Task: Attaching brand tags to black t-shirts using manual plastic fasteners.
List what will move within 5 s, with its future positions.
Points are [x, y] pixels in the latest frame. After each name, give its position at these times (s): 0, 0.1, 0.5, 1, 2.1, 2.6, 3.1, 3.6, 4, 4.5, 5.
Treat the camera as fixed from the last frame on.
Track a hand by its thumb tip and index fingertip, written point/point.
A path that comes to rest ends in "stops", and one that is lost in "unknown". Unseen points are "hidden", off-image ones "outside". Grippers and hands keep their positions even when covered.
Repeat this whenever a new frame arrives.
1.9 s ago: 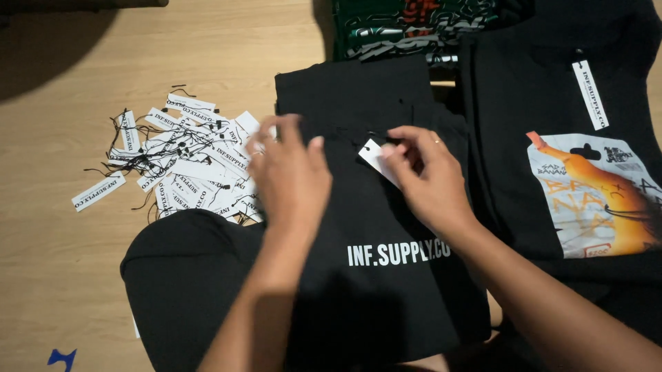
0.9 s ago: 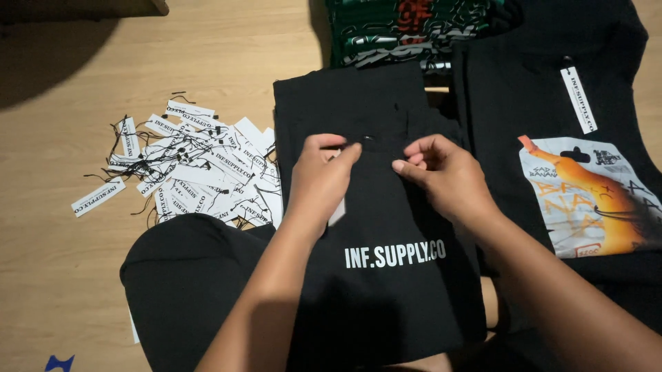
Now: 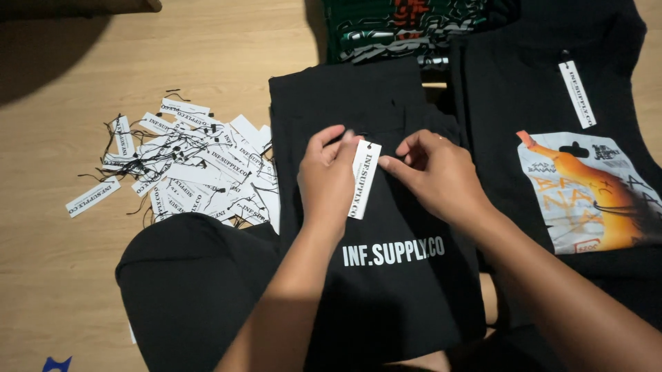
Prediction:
white brand tag with black string: [362, 180] [364, 180] [364, 176] [358, 170] [362, 168] [372, 165] [385, 154] [374, 155] [369, 156] stops
left hand: [355, 134]/[346, 131] [356, 148]/[344, 132] [369, 157]/[345, 131] [368, 153]/[348, 141] [362, 158]/[347, 159] [351, 157]/[353, 150] [369, 157]/[368, 151] [376, 155]/[355, 137] [374, 155]/[355, 134] [375, 157]/[361, 132] [373, 157]/[360, 130]
right hand: [385, 163]/[400, 157] [392, 161]/[395, 161] [409, 190]/[408, 178] [405, 192]/[402, 197] [387, 197]/[390, 191] [390, 170]/[389, 164] [389, 141]/[383, 131] [383, 145]/[385, 138] [378, 146]/[379, 139] [380, 172]/[380, 167] [385, 162]/[385, 146]

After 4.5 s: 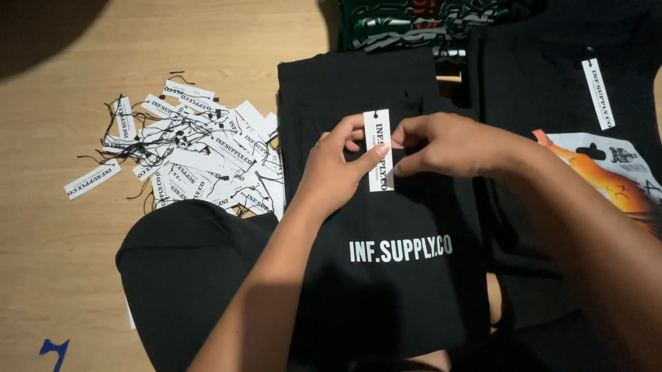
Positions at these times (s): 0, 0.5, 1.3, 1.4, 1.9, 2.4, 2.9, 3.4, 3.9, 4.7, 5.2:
white brand tag with black string: [379, 151] [377, 150] [377, 151] [377, 151] [379, 150] [372, 161] [366, 163] [367, 161] [365, 158] stops
left hand: [387, 150]/[372, 123] [385, 150]/[372, 121] [386, 149]/[372, 124] [386, 149]/[372, 124] [391, 154]/[369, 124] [376, 161]/[372, 134] [371, 169]/[374, 129] [371, 164]/[373, 129] [349, 140]/[348, 109] [306, 141]/[296, 140] [312, 113]/[293, 117]
right hand: [391, 165]/[391, 161] [396, 156]/[397, 139] [397, 144]/[390, 146] [402, 154]/[394, 154] [388, 163]/[389, 163] [401, 178]/[399, 164] [390, 162]/[395, 168] [392, 161]/[397, 110] [401, 141]/[409, 109] [454, 147]/[471, 124] [444, 118]/[467, 111]

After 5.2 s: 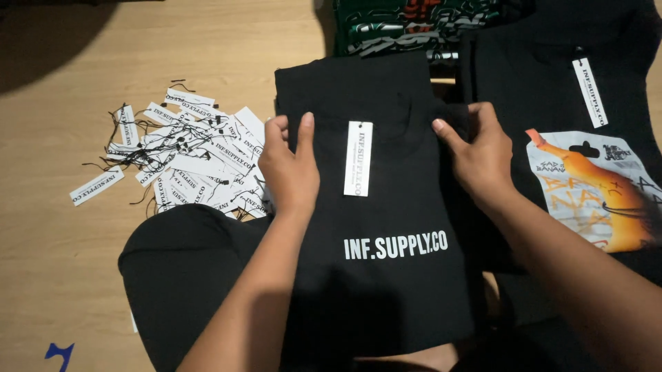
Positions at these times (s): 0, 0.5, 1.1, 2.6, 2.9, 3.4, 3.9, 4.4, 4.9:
white brand tag with black string: [358, 158] [365, 163] [365, 163] [367, 155] [368, 156] [373, 162] [404, 156] [504, 94] [488, 101]
black t-shirt with INF.SUPPLY.CO lettering: [381, 226] [383, 228] [392, 233] [382, 221] [384, 221] [388, 225] [417, 220] [526, 162] [515, 157]
left hand: [306, 117]/[288, 122] [329, 156]/[319, 125] [335, 176]/[319, 154] [312, 129]/[285, 124] [331, 171]/[287, 155] [343, 196]/[296, 149] [366, 202]/[333, 146] [435, 137]/[422, 92] [443, 168]/[418, 121]
right hand: [438, 120]/[460, 112] [423, 161]/[445, 120] [444, 195]/[455, 163] [427, 131]/[455, 119] [432, 178]/[465, 161] [439, 204]/[455, 177] [489, 191]/[501, 145] [604, 104]/[607, 94] [573, 117]/[580, 109]

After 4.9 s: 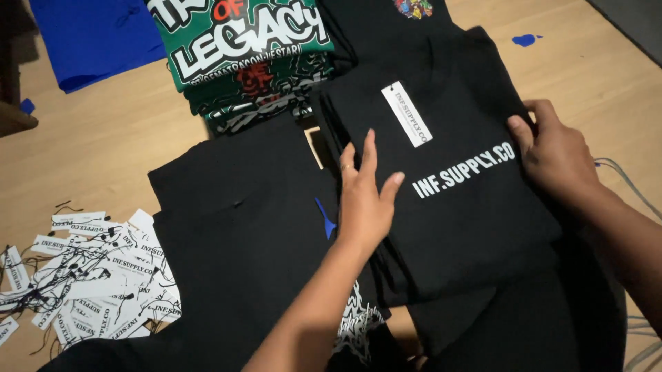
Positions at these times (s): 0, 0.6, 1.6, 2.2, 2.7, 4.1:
white brand tag with black string: [407, 114] [474, 103] stops
black t-shirt with INF.SUPPLY.CO lettering: [450, 162] [511, 155] stops
left hand: [399, 175]/[371, 132] [421, 186]/[389, 140] [327, 197]/[320, 167] [270, 187]/[277, 171] [249, 202]/[253, 193] [235, 208]/[243, 198]
right hand: [514, 119]/[522, 111] [420, 163]/[435, 130] [340, 214]/[333, 177] [324, 220]/[319, 174] stops

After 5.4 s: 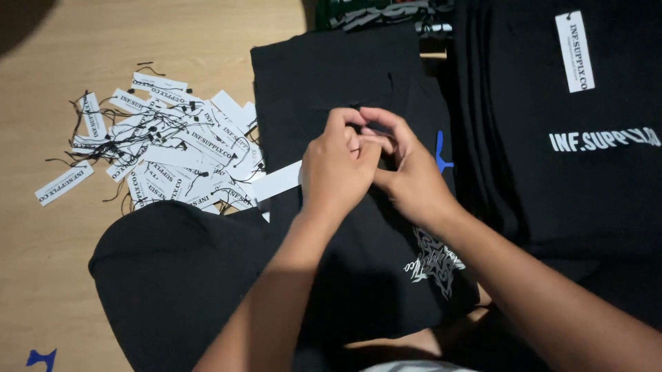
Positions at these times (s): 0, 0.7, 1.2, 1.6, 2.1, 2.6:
white brand tag with black string: [283, 180] [297, 175] [307, 172] [333, 197] [326, 191] [326, 191]
left hand: [368, 145]/[358, 127] [348, 148]/[339, 158] [287, 76]/[313, 115] [257, 57]/[286, 81] [355, 106]/[355, 121] [354, 114]/[350, 111]
right hand: [352, 174]/[365, 105] [356, 158]/[356, 148] [357, 160]/[357, 150] [360, 174]/[355, 178] [372, 148]/[366, 133] [356, 136]/[354, 94]

